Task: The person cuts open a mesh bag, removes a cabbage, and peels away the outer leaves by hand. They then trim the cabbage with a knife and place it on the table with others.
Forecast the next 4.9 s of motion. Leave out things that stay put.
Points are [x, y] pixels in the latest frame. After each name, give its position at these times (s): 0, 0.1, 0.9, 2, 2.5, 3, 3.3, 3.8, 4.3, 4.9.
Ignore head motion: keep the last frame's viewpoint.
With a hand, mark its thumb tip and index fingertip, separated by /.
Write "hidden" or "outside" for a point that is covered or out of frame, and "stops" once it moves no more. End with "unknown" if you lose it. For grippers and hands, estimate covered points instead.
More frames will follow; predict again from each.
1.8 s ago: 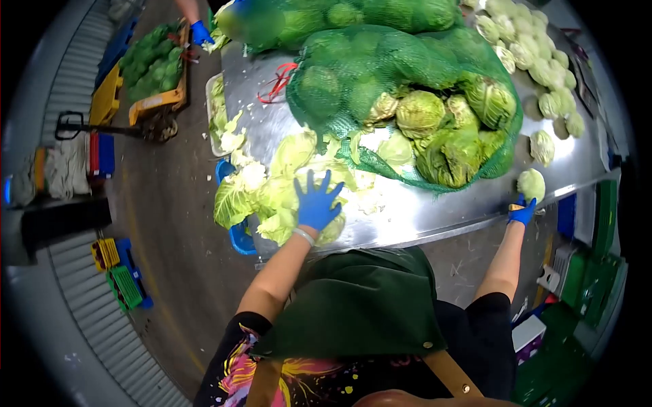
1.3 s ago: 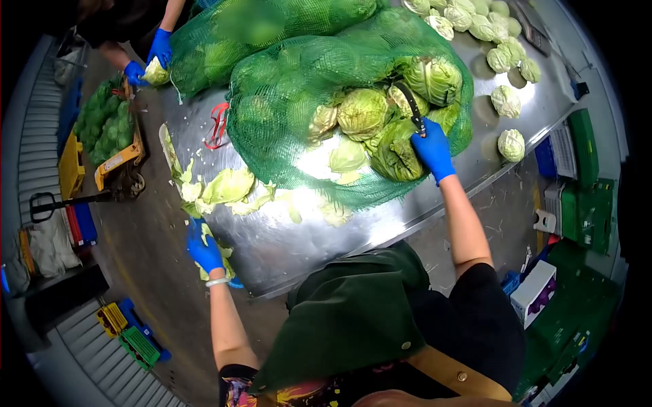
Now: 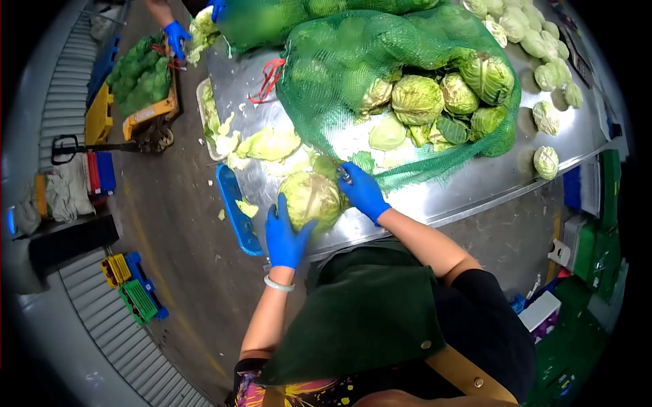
large green cabbage: [311, 200] [312, 200] [316, 191] [294, 214] [318, 207] [328, 210] [312, 215] [314, 208] [313, 217] [308, 214]
curved knife: [343, 174] [350, 185] hidden [330, 207] [324, 185] [317, 160] [332, 136] [319, 151] [305, 166] [294, 190]
left hand: [316, 225]/[279, 198] [320, 220]/[283, 189] [328, 205]/[289, 170] [289, 218]/[257, 212] [309, 205]/[286, 187] [326, 215]/[294, 192] [307, 227]/[277, 214] [313, 208]/[282, 194] [311, 233]/[282, 210] [309, 223]/[277, 217]
right hand: [339, 185]/[340, 168] [348, 194]/[350, 178] [346, 196]/[344, 192] [329, 217]/[334, 208] [326, 192]/[313, 178] [316, 171]/[315, 155] [337, 145]/[336, 127] [318, 191]/[310, 176] [309, 172]/[312, 154] [312, 198]/[304, 183]

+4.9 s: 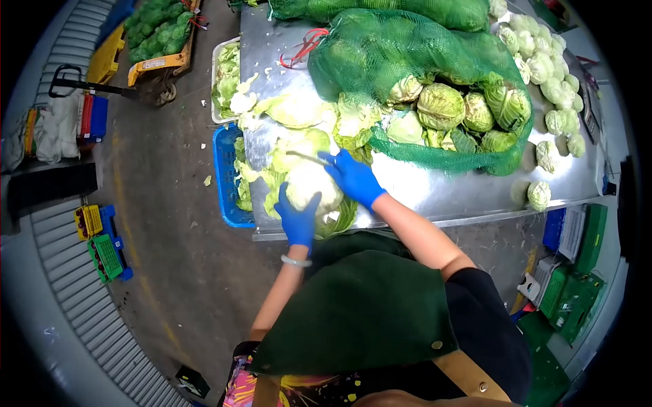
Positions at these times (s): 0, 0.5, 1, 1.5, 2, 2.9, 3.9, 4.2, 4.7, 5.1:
large green cabbage: [313, 189] [324, 184] [309, 192] [321, 204] [301, 196] hidden [320, 177] [331, 183] [321, 196] [324, 191]
curved knife: [311, 159] [321, 145] [339, 151] [327, 150] [310, 175] [321, 170] [324, 169] [332, 133] [341, 157] [325, 155]
left hand: [320, 195]/[286, 183] [324, 204]/[293, 162] [320, 216]/[283, 183] [328, 226]/[293, 193] [306, 212]/[269, 201] unknown
right hand: [328, 170]/[322, 155] [332, 157]/[332, 151] [342, 162]/[344, 150] [333, 172]/[337, 154] [319, 190]/[322, 173] [315, 178]/[318, 157] [350, 185]/[335, 163] [339, 149]/[343, 133] [329, 167]/[336, 152] [312, 174]/[324, 161]

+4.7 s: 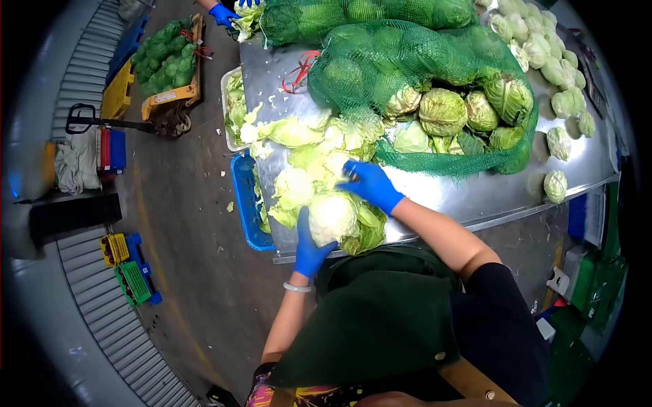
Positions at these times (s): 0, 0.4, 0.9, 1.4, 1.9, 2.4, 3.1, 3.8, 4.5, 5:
large green cabbage: [332, 218] [335, 212] [317, 229] [324, 212] [306, 214] [323, 201] [325, 207] [292, 228] [320, 208] [318, 197]
curved knife: [347, 178] [333, 177] [327, 177] [321, 178] [325, 181] [329, 184] [327, 157] [332, 154] [315, 187] [318, 190]
left hand: [335, 240]/[305, 209] [341, 211]/[311, 199] [309, 237]/[297, 221] [319, 218]/[302, 208] [288, 226]/[307, 211] [340, 217]/[300, 189] [336, 225]/[300, 193] [276, 234]/[289, 217] [332, 227]/[298, 193] [335, 203]/[291, 191]
right hand: [336, 188]/[343, 174] [322, 197]/[334, 182] [346, 182]/[342, 176] [329, 202]/[333, 184] [360, 172]/[359, 149] [342, 204]/[342, 185] [329, 181]/[337, 160] [342, 177]/[345, 150] [333, 207]/[326, 184] [351, 200]/[327, 183]

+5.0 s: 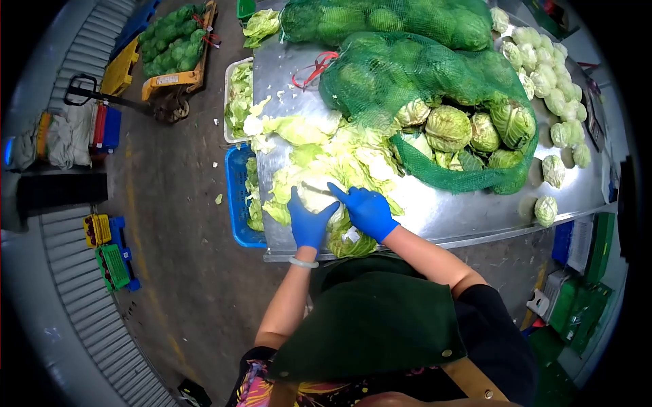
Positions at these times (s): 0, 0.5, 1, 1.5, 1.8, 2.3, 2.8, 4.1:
large green cabbage: [319, 197] [318, 217] [311, 230] [323, 222] [327, 222] [320, 207] [335, 210] [321, 202]
curved knife: [321, 190] [331, 179] [341, 168] [330, 209] [364, 192] [375, 162] [344, 195] [403, 156]
left hand: [336, 205]/[292, 189] [329, 241]/[293, 210] [300, 236]/[297, 225] [321, 233]/[301, 207] [319, 234]/[307, 211] [287, 213]/[303, 203] [316, 199]/[338, 198] [339, 214]/[329, 192]
right hand: [352, 203]/[331, 184] [327, 192]/[337, 178] [336, 180]/[347, 167] [344, 228]/[335, 195] [366, 204]/[359, 185] [364, 180]/[367, 163] [352, 208]/[348, 186] [383, 196]/[383, 183]

